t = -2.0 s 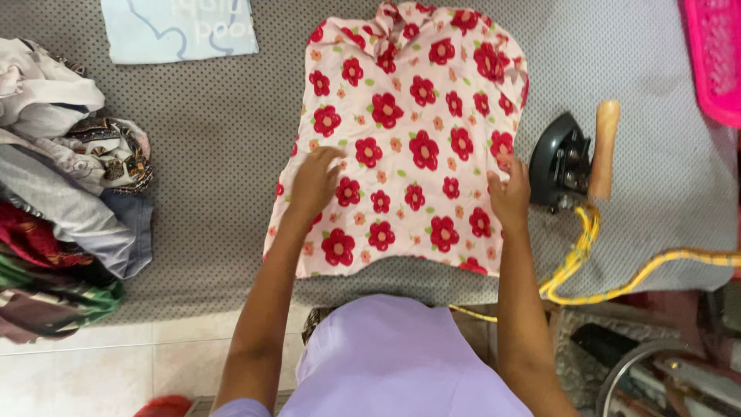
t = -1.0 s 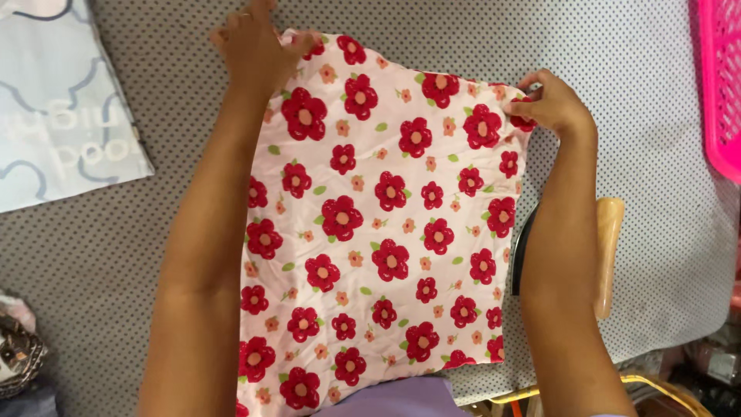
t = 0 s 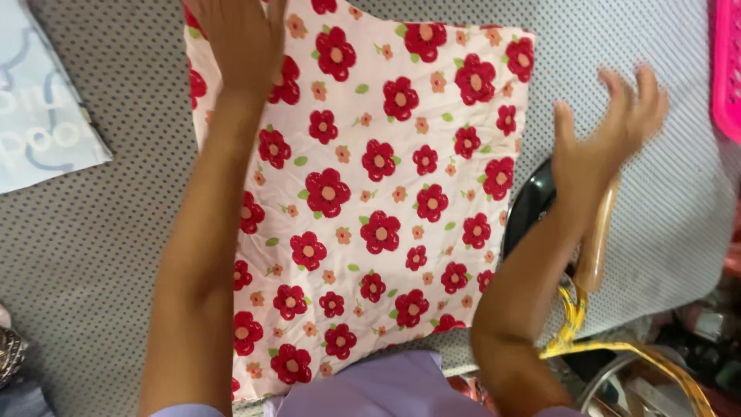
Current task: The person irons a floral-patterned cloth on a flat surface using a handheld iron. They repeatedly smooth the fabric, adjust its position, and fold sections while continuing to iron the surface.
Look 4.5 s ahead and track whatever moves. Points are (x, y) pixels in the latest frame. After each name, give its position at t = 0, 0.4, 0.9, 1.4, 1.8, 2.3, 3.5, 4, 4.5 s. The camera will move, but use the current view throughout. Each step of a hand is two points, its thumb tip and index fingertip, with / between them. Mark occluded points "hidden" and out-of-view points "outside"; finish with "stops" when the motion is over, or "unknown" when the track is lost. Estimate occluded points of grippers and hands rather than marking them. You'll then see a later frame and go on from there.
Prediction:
pink cloth with red flowers: (359, 185) (404, 190) stops
black iron with wooden handle and yellow cord: (556, 226) (561, 216) (607, 322) (514, 317) (501, 360) (520, 300) (410, 351) (368, 365) (333, 404)
left hand: (269, 34)/outside (407, 288)/(381, 243) (390, 349)/(353, 312) (365, 353)/(332, 327) (358, 368)/(325, 336) (312, 368)/(267, 341) (245, 395)/(205, 386) (236, 412)/(221, 415) (227, 404)/(221, 402)
right hand: (560, 132)/(601, 101) (576, 248)/(613, 253) (634, 359)/(642, 346) (548, 351)/(575, 339) (524, 404)/(540, 370) (545, 331)/(567, 320) (414, 403)/(442, 380) outside/(397, 394) outside

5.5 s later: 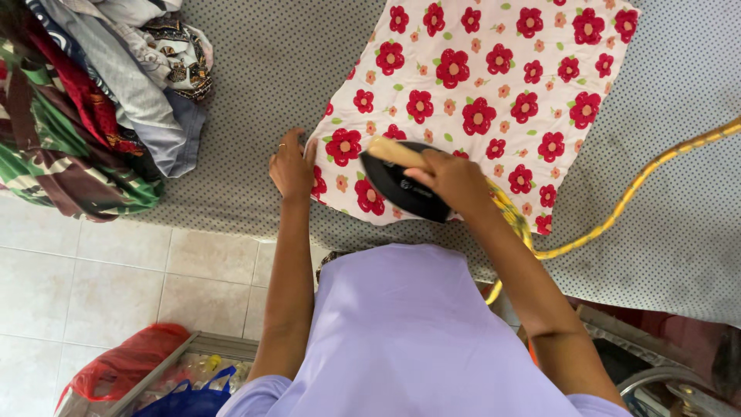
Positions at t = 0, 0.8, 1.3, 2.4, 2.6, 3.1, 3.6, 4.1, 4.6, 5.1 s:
black iron with wooden handle and yellow cord: (408, 177) (581, 159) (557, 152) (618, 68) (633, 47) (609, 64) (540, 82) outside outside outside
left hand: (314, 142)/(300, 134) (319, 136)/(309, 117) (475, 147)/(473, 104) (478, 142)/(477, 100) (477, 142)/(476, 101) (478, 140)/(476, 101) (474, 138)/(469, 98) (471, 135)/(467, 97) (434, 39)/outside (424, 27)/outside
right hand: (407, 173)/(427, 160) (602, 145)/(621, 158) (576, 143)/(600, 136) (650, 51)/(664, 56) (675, 19)/(685, 38) (638, 40)/(652, 41) (554, 73)/(574, 56) outside outside outside

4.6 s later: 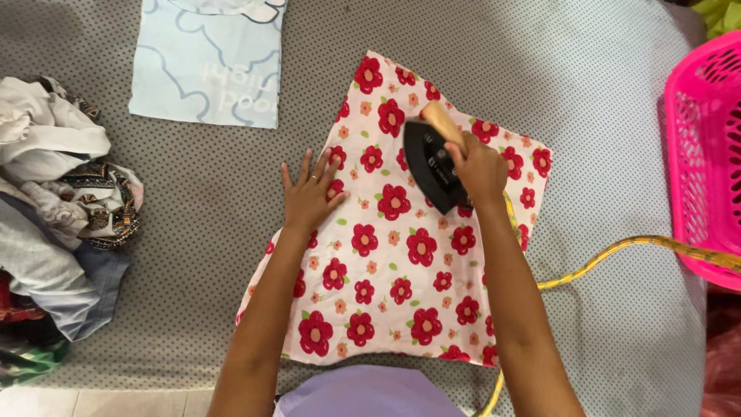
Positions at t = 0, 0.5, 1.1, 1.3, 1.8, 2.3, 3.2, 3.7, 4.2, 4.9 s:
black iron with wooden handle and yellow cord: (437, 160) (406, 144) (388, 127) (394, 147) (520, 184) (435, 215) (374, 226) (461, 222) (532, 207) (497, 264)
left hand: (348, 196)/(339, 160) (336, 187)/(332, 161) (319, 181)/(324, 165) (315, 187)/(325, 164) (312, 190)/(321, 169) (321, 196)/(326, 178) (309, 203)/(315, 175) (299, 206)/(322, 177) (460, 344)/(481, 325) (451, 333)/(456, 325)
right hand: (447, 144)/(464, 135) (416, 127)/(430, 113) (391, 116)/(395, 94) (396, 135)/(403, 117) (535, 169)/(551, 174) (445, 203)/(459, 185) (371, 229)/(375, 212) (470, 211)/(486, 203) (549, 191)/(566, 196) (512, 257)/(521, 244)

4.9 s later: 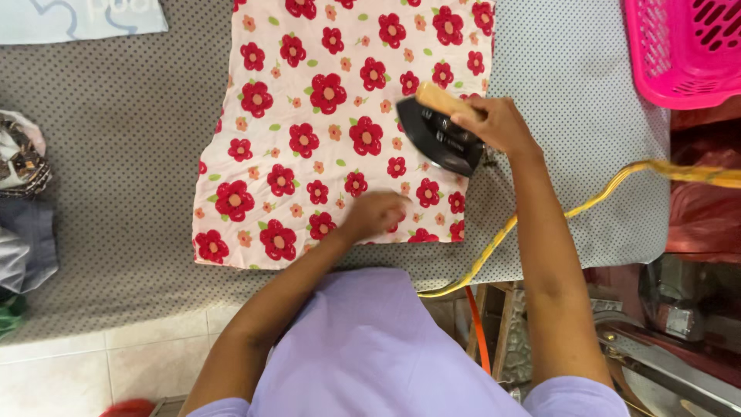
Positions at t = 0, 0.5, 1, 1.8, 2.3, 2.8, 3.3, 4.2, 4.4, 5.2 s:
black iron with wooden handle and yellow cord: (441, 132) (403, 199) (368, 179) (290, 189) (254, 201) (292, 203) (434, 175) (463, 133) (437, 141) (464, 61)
left hand: (403, 212)/(407, 203) (273, 192)/(242, 163) (238, 199)/(217, 173) (207, 180)/(199, 189) (197, 197)/(194, 193) (190, 195)/(192, 192) (191, 193)/(184, 187) (331, 165)/(306, 132) (330, 163)/(305, 131) (338, 116)/(311, 78)
right hand: (455, 120)/(464, 106) (410, 198)/(423, 181) (373, 170)/(391, 160) (296, 181)/(298, 159) (258, 198)/(268, 182) (297, 200)/(306, 177) (448, 166)/(465, 168) (481, 128)/(498, 114) (457, 136)/(470, 118) (486, 43)/(503, 44)

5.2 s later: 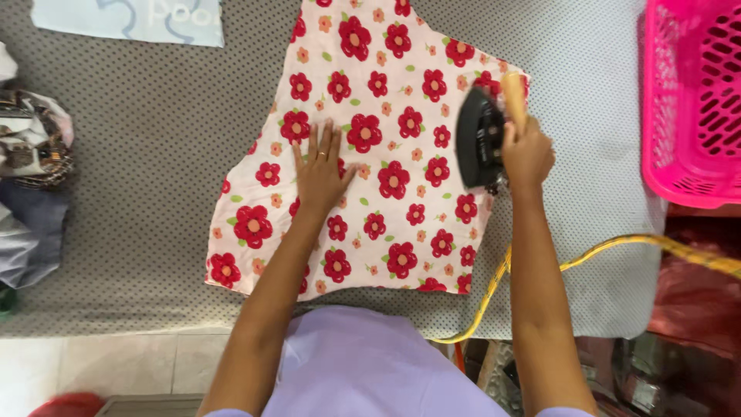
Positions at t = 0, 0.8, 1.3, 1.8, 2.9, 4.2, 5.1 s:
black iron with wooden handle and yellow cord: (486, 136) (455, 134) (431, 125) (411, 114) (353, 89) (502, 142) (492, 175)
left hand: (356, 167)/(337, 127) (355, 167)/(338, 131) (353, 167)/(335, 130) (324, 182)/(303, 144) (303, 172)/(289, 144) (317, 186)/(304, 155) (378, 204)/(366, 168)
right hand: (510, 124)/(525, 128) (473, 122)/(488, 108) (447, 116)/(455, 101) (423, 100)/(441, 94) (359, 72)/(374, 57) (524, 130)/(532, 128) (509, 163)/(525, 164)

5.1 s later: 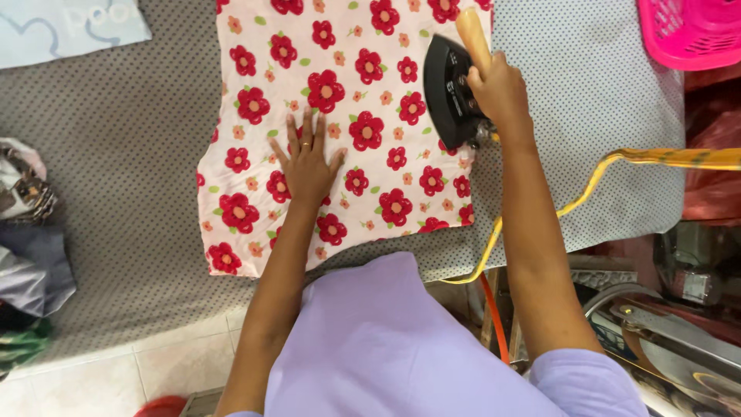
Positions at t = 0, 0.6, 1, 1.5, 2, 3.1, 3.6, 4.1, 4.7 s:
black iron with wooden handle and yellow cord: (457, 88) (423, 174) (452, 119) (429, 130) (428, 108) (323, 205) (267, 223) (285, 218) (269, 172)
left hand: (343, 150)/(320, 114) (327, 164)/(303, 130) (301, 177)/(276, 146) (298, 177)/(271, 146) (298, 183)/(270, 151) (220, 196)/(190, 174) (187, 191)/(167, 183) (181, 189)/(173, 201) (177, 190)/(172, 199)
right hand: (472, 69)/(491, 66) (439, 163)/(459, 156) (462, 100)/(485, 97) (444, 117)/(465, 116) (437, 96)/(455, 81) (333, 207)/(332, 183) (271, 231)/(276, 208) (291, 212)/(289, 182) (266, 166)/(266, 126)

